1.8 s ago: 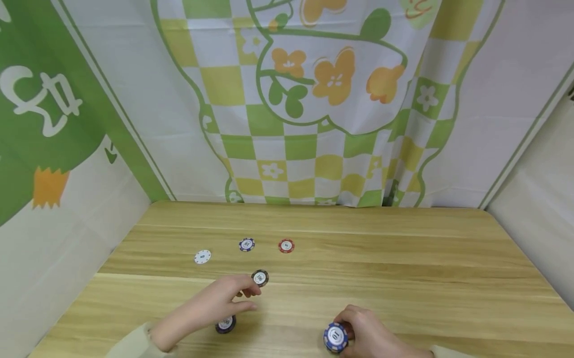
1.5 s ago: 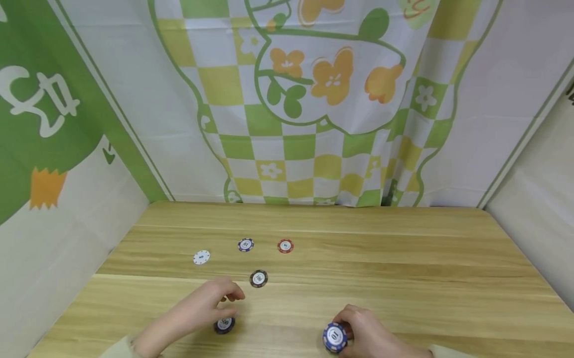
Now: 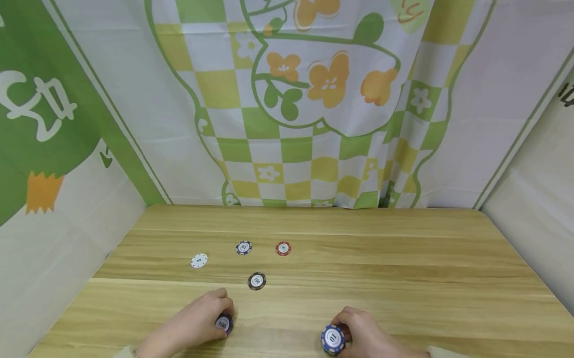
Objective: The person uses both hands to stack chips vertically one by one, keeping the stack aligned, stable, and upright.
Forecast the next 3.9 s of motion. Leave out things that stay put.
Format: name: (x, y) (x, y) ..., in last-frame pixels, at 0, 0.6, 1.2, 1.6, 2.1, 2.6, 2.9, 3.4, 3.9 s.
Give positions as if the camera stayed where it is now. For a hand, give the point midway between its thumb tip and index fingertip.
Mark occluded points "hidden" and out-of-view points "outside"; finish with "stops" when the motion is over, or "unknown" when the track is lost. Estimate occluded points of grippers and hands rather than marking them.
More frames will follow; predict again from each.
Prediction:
purple poker chip: (222, 324) (223, 327) (236, 328) (257, 327) (282, 330) (301, 328) (313, 328) (322, 329) (329, 333)
left hand: (224, 323) (222, 319) (235, 324) (254, 323) (280, 326) (297, 319) (306, 316) (311, 316) (318, 320)

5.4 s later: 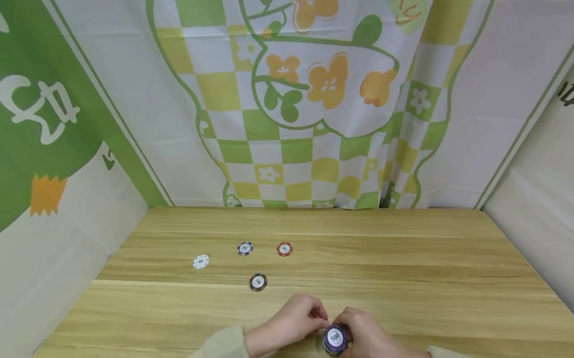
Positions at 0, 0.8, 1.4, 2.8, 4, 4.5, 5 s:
left hand: (319, 321) (292, 289) (263, 266) (211, 250) (197, 259) stops

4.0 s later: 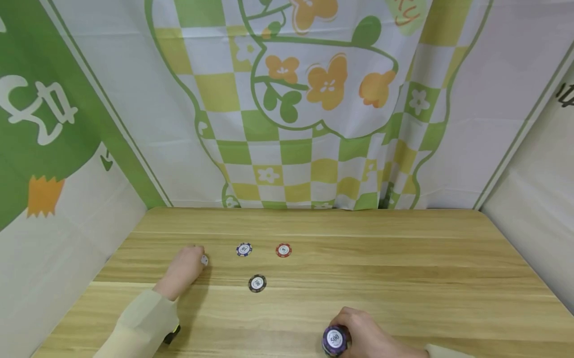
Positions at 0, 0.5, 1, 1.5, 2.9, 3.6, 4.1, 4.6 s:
white poker chip: (204, 261) (204, 261) (204, 264) (206, 264) (241, 278) (263, 291) (278, 299) (291, 304)
left hand: (196, 260) (196, 258) (197, 258) (200, 261) (237, 273) (261, 283) (274, 291) (286, 295)

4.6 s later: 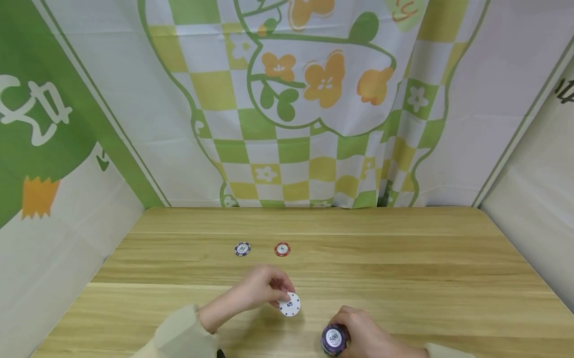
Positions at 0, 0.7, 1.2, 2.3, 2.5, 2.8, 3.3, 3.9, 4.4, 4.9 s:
white poker chip: (290, 304) (307, 317) (319, 324) (332, 336) stops
left hand: (284, 294) (301, 305) (311, 312) (320, 325) (321, 325) (321, 325) (314, 322) (295, 326) (280, 307) (268, 291)

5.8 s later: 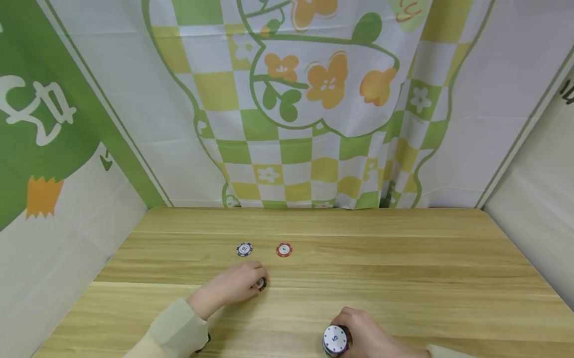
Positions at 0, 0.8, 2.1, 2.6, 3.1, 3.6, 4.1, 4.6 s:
black poker chip: (260, 283) (260, 284) (258, 288) (266, 294) (275, 302) (284, 309) (289, 314) (293, 318)
left hand: (255, 283) (254, 282) (253, 285) (261, 290) (268, 298) (276, 306) (281, 308) (286, 314)

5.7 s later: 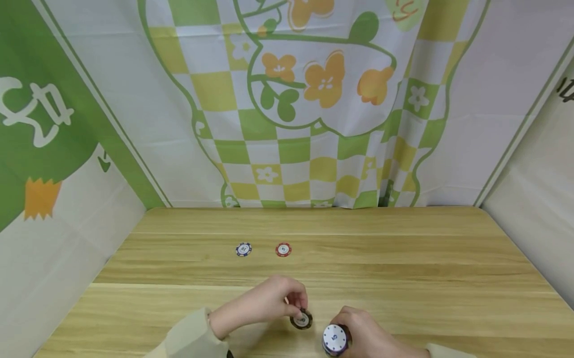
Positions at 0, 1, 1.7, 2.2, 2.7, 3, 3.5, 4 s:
black poker chip: (301, 319) (317, 321) (330, 329) (333, 335) stops
left hand: (295, 311) (308, 309) (319, 315) (323, 320) (323, 322) (324, 322) (324, 323) (323, 313)

